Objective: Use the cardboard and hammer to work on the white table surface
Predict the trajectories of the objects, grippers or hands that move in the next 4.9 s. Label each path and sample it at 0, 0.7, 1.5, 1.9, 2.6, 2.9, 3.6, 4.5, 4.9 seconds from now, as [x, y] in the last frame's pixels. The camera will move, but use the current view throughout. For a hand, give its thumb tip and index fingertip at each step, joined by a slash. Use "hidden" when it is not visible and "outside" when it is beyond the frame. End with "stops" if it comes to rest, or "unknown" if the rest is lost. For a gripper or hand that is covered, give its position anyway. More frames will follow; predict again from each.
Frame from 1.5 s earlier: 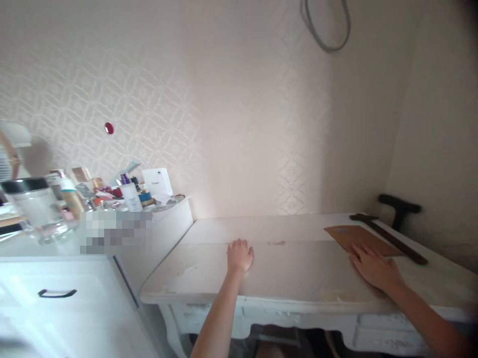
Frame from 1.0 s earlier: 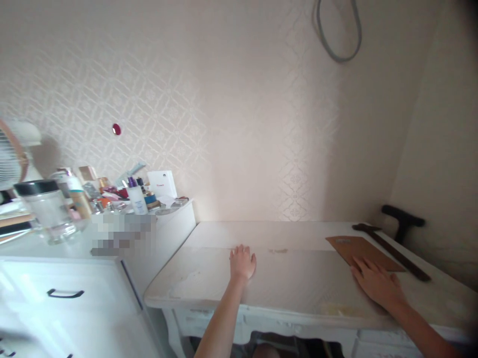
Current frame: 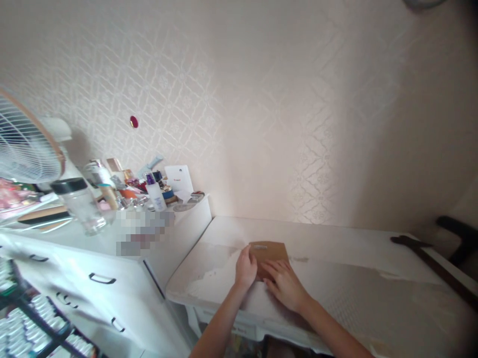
brown cardboard sheet: [269, 259] [272, 266] stops
small metal nail: hidden [256, 246] [235, 220] [236, 222] hidden hidden hidden hidden hidden
small metal nail: hidden hidden hidden [258, 244] [241, 228] [236, 227] [236, 226] hidden hidden
small metal nail: hidden hidden hidden hidden hidden hidden [261, 247] [242, 231] hidden
left hand: [252, 257]/[253, 245] [254, 248]/[258, 247] [234, 225]/[236, 225] [257, 247]/[259, 247] [243, 230]/[245, 231] [235, 229]/[237, 226] [260, 248]/[261, 249] [244, 230]/[246, 230] [262, 245]/[262, 247]
right hand: [266, 280]/[260, 267] [276, 257]/[277, 245] stops

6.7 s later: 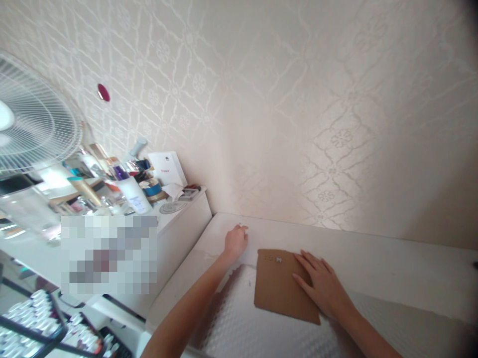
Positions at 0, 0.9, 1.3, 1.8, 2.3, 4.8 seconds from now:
brown cardboard sheet: [285, 285] [285, 285] [285, 285] [285, 285] [285, 285] [197, 266]
small metal nail: [278, 260] [264, 241] [248, 230] hidden hidden hidden
small metal nail: [281, 260] [281, 260] [281, 260] [281, 259] [243, 231] hidden
left hand: [245, 235]/[248, 231] [265, 241]/[266, 242] [248, 234]/[251, 230] [282, 261]/[281, 262] [244, 231]/[247, 233] [216, 268]/[212, 250]

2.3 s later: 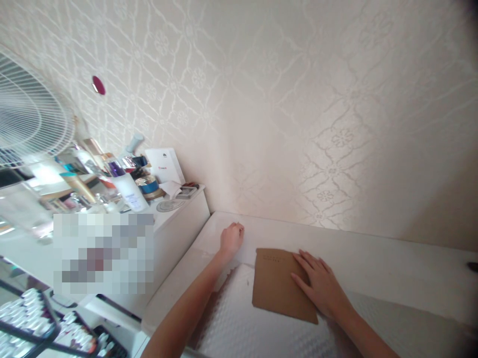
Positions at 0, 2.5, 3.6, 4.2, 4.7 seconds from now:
brown cardboard sheet: [283, 284] [194, 265] [191, 269] stops
left hand: [242, 230]/[245, 232] [214, 267]/[210, 249] [210, 265]/[210, 250] [212, 254]/[211, 247] [298, 265]/[287, 248]

